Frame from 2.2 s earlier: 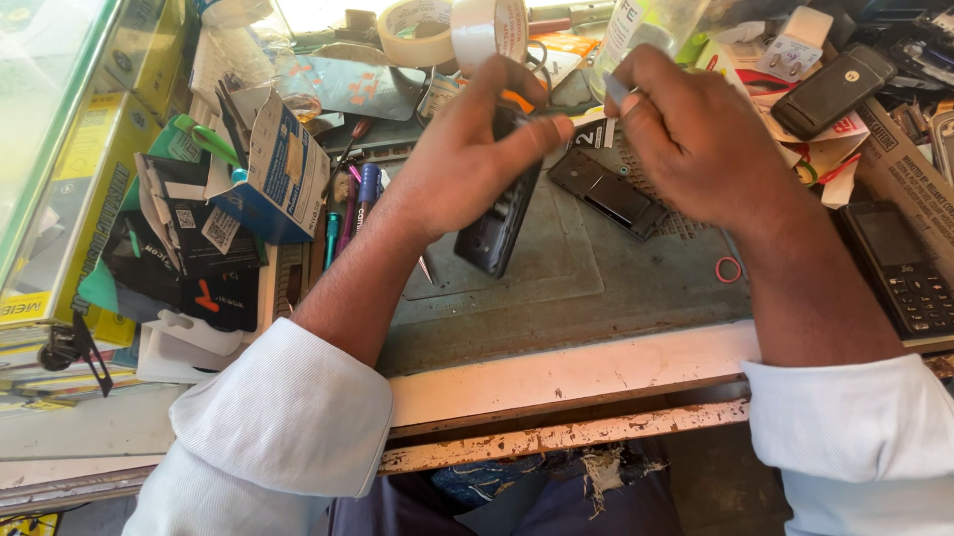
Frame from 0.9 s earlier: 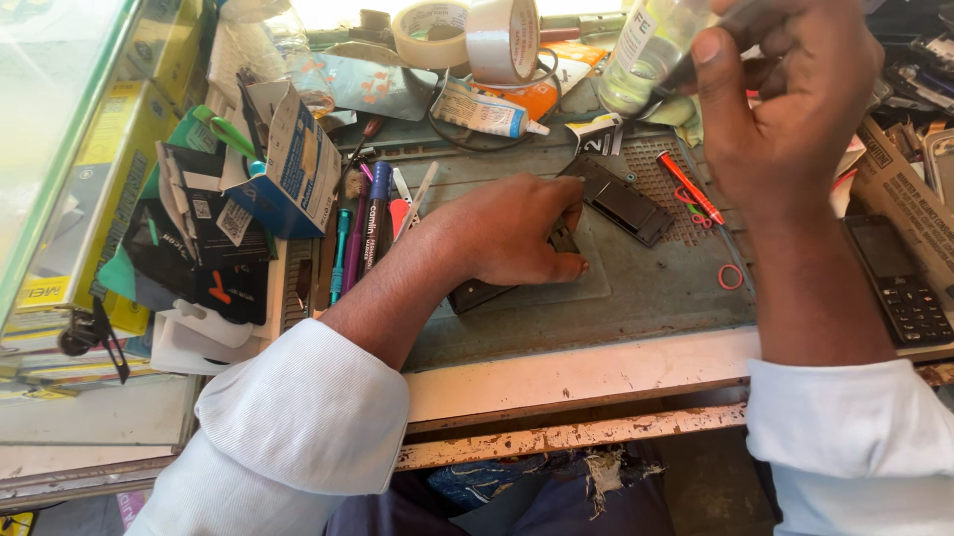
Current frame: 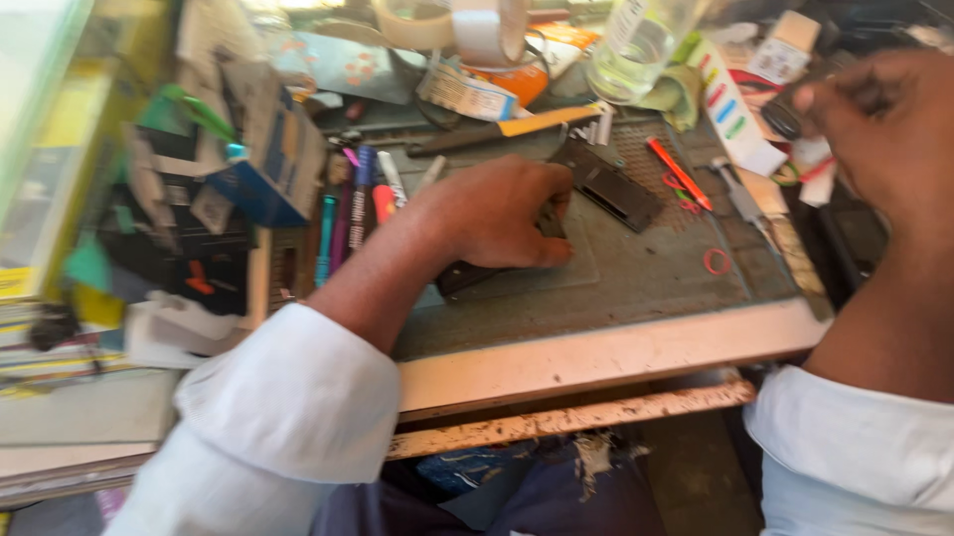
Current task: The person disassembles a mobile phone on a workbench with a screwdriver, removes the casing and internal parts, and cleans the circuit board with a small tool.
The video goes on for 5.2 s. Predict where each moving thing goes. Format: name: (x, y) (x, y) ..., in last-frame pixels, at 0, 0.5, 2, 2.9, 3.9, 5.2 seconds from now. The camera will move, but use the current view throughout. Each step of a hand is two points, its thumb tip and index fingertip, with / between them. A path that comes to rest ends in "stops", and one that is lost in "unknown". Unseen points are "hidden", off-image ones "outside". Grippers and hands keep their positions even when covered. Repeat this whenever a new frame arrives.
black phone body with green circuit board: (480, 270) (476, 270) (529, 206) (559, 188) stops
flat metal pry tool wrapped in tape: (797, 261) (793, 262) (613, 222) (601, 250) (585, 250) (555, 255)
left hand: (563, 252)/(549, 214) (554, 255)/(540, 220) (591, 156)/(552, 138) (601, 165)/(556, 128) (598, 152)/(557, 118) (596, 151)/(555, 109)
right hand: (801, 94)/(812, 98) (800, 266)/(833, 265) (612, 225)/(613, 223) (580, 243)/(594, 239) (576, 257)/(574, 238) (553, 263)/(562, 266)

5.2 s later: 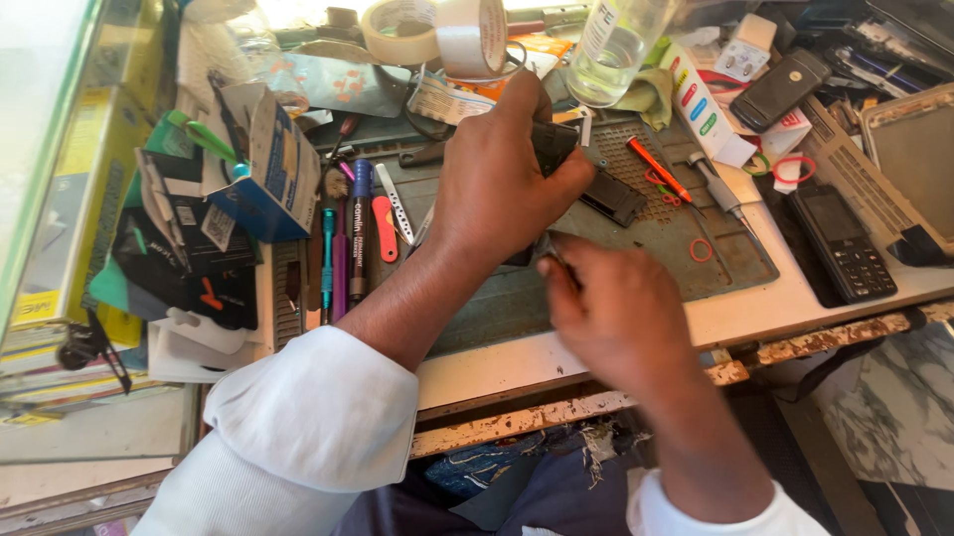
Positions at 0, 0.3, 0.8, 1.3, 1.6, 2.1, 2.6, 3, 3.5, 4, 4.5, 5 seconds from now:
black phone body with green circuit board: (540, 191) (522, 224) (528, 202) (586, 205) (585, 235) (555, 208) (546, 215) (542, 225) (548, 225) (547, 204) (545, 203) (520, 235)
flat metal pry tool wrapped in tape: (547, 253) (580, 292) (589, 255) (689, 223) (661, 218) (627, 213) (604, 226) (586, 227) (606, 241) (615, 230) (604, 223) (590, 245)
left hand: (578, 153)/(537, 115) (574, 152)/(543, 130) (551, 116)/(534, 128) (584, 155)/(529, 172) (585, 290)/(618, 191) (541, 248)/(595, 156) (527, 246)/(584, 162) (521, 255)/(567, 179) (564, 278)/(591, 181) (549, 246)/(576, 163) (552, 236)/(564, 171) (547, 215)/(560, 191)
right hand: (544, 263)/(553, 265) (560, 275)/(535, 267) (556, 272)/(563, 230) (649, 220)/(637, 207) (626, 223)/(617, 218) (633, 212)/(625, 205) (607, 226)/(610, 213) (584, 234)/(590, 213) (615, 229)/(591, 225) (606, 235)/(599, 201) (598, 236)/(610, 206) (606, 246)/(585, 233)

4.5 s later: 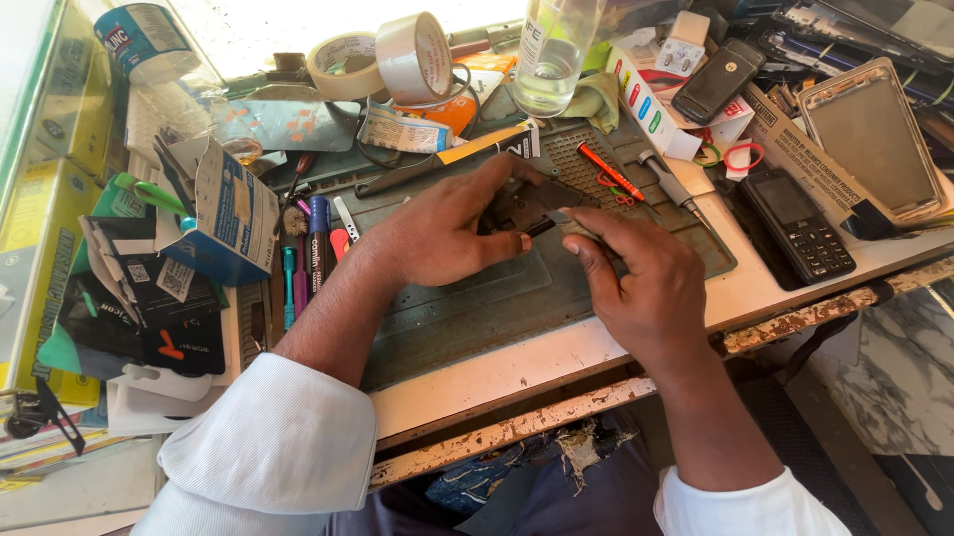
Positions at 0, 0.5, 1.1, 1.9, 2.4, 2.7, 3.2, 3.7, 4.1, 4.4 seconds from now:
black phone body with green circuit board: (514, 213) (495, 247) (486, 263) (494, 263) (497, 274) (499, 264) (505, 269) (508, 270) (502, 283) (498, 287)
flat metal pry tool wrapped in tape: (572, 226) (564, 248) (544, 266) (543, 266) (534, 280) (535, 272) (554, 282) (525, 287) (507, 301) hidden
left hand: (524, 244)/(530, 179) (517, 224)/(530, 198) (510, 238)/(524, 213) (524, 241)/(536, 214) (523, 241)/(536, 219) (524, 232)/(539, 214) (543, 251)/(545, 215) (553, 243)/(550, 209) (536, 267)/(551, 212) (537, 260)/(549, 211)
right hand: (569, 240)/(576, 209) (580, 248)/(558, 238) (573, 264)/(551, 260) (558, 267)/(549, 257) (556, 279)/(542, 277) (555, 275)/(545, 274) (570, 278)/(557, 266) (551, 283)/(533, 279) (536, 296)/(515, 289) (541, 290)/(517, 290)

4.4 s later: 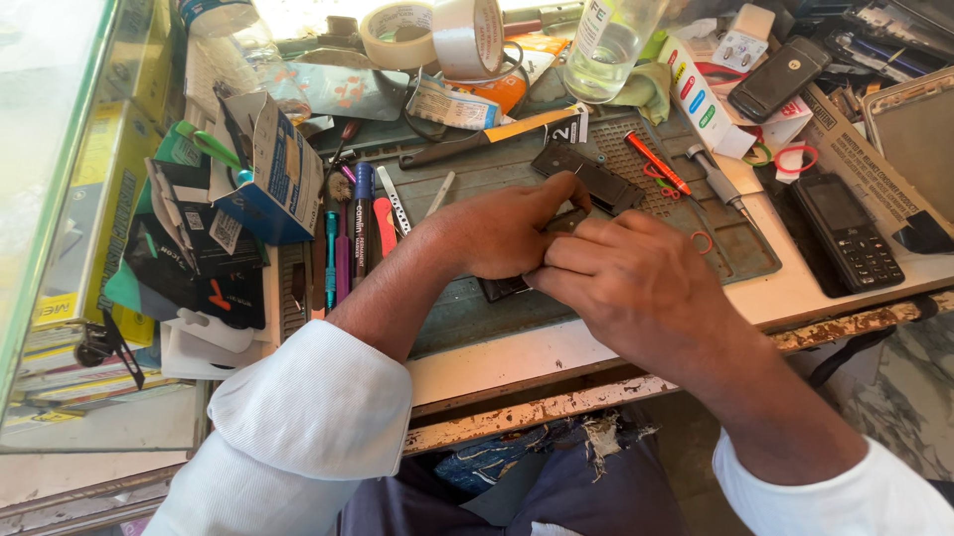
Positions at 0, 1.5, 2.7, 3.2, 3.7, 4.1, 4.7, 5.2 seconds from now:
black phone body with green circuit board: (522, 274) (550, 269) (526, 262) (530, 266) (530, 266) (530, 266) (530, 266) (536, 274)
black inner phone frame: hidden (560, 248) (491, 184) (492, 190) (488, 196) (493, 193) (492, 219) (494, 213)
flat metal pry tool wrapped in tape: hidden (654, 316) (635, 314) (654, 286) (711, 208) (707, 210) (712, 222) (711, 225)
left hand: (564, 250)/(580, 203) (592, 248)/(610, 221) (515, 137)/(553, 141) (511, 128)/(554, 145) (512, 185)/(543, 146) (510, 189)/(535, 148) (514, 213)/(512, 191) (514, 211)/(518, 176)
right hand: (570, 279)/(545, 277) (610, 273)/(633, 252) (582, 300)/(593, 278) (614, 291)/(642, 244) (727, 224)/(730, 189) (726, 222)/(716, 201) (728, 221)/(721, 211) (581, 298)/(583, 229)

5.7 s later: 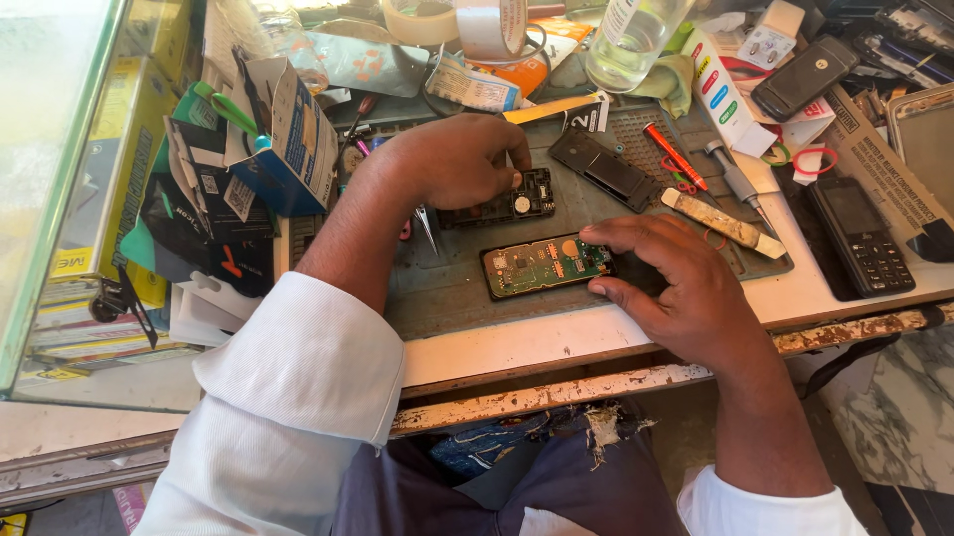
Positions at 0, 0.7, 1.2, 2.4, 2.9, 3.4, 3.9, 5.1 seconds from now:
black phone body with green circuit board: (546, 264) (546, 266) (552, 262) (545, 253) (575, 234) (596, 236) (578, 210) (558, 212)
black inner phone frame: (501, 199) (515, 204) hidden hidden hidden hidden hidden (458, 188)
flat metal pry tool wrapped in tape: (723, 223) (723, 223) (723, 223) (723, 223) (723, 223) (723, 223) (723, 223) (704, 216)
left hand: (513, 180)/(518, 171) (518, 181)/(532, 156) (564, 241)/(560, 224) (571, 216)/(576, 222) (580, 124)/(569, 227) (580, 248)/(575, 226) (556, 245)/(604, 138) (575, 169)/(572, 141)
right hand: (591, 288)/(590, 233) (588, 297)/(585, 222) (602, 280)/(604, 221) (588, 283)/(596, 224) (624, 255)/(621, 220) (629, 251)/(636, 226) (592, 282)/(630, 247) (687, 223)/(703, 203)

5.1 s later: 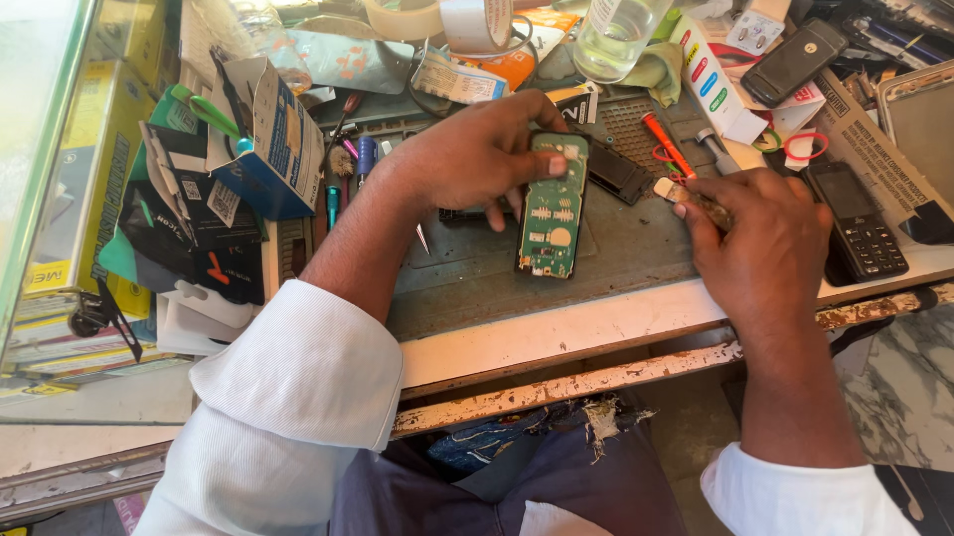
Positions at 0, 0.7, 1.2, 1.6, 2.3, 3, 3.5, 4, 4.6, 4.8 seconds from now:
black phone body with green circuit board: (552, 205) (559, 236) (544, 252) (545, 251) (486, 99) (531, 272) stops
black inner phone frame: (465, 217) (465, 217) (465, 217) (465, 217) (465, 217) (494, 204) (514, 195) (581, 200) (635, 152) (628, 150)
flat metal pry tool wrapped in tape: (698, 204) (658, 203) (626, 220) (634, 222) (680, 202) (672, 208) (728, 194) (652, 230) (688, 191) (703, 193)
left hand: (567, 161)/(563, 133) (604, 259)/(594, 187) (559, 303)/(572, 223) (563, 298)/(578, 219) (530, 124)/(506, 39) (550, 203)/(562, 184) (497, 226)/(492, 178) (556, 233)/(571, 174) (553, 251)/(517, 217) (549, 304)/(516, 235)
right hand: (680, 211)/(696, 191) (648, 199)/(672, 194) (610, 236)/(622, 222) (623, 224)/(633, 209) (660, 192)/(671, 180) (648, 202)/(659, 180) (689, 178)/(701, 161) (588, 247)/(609, 172) (635, 195)/(689, 170) (641, 185)/(692, 162)

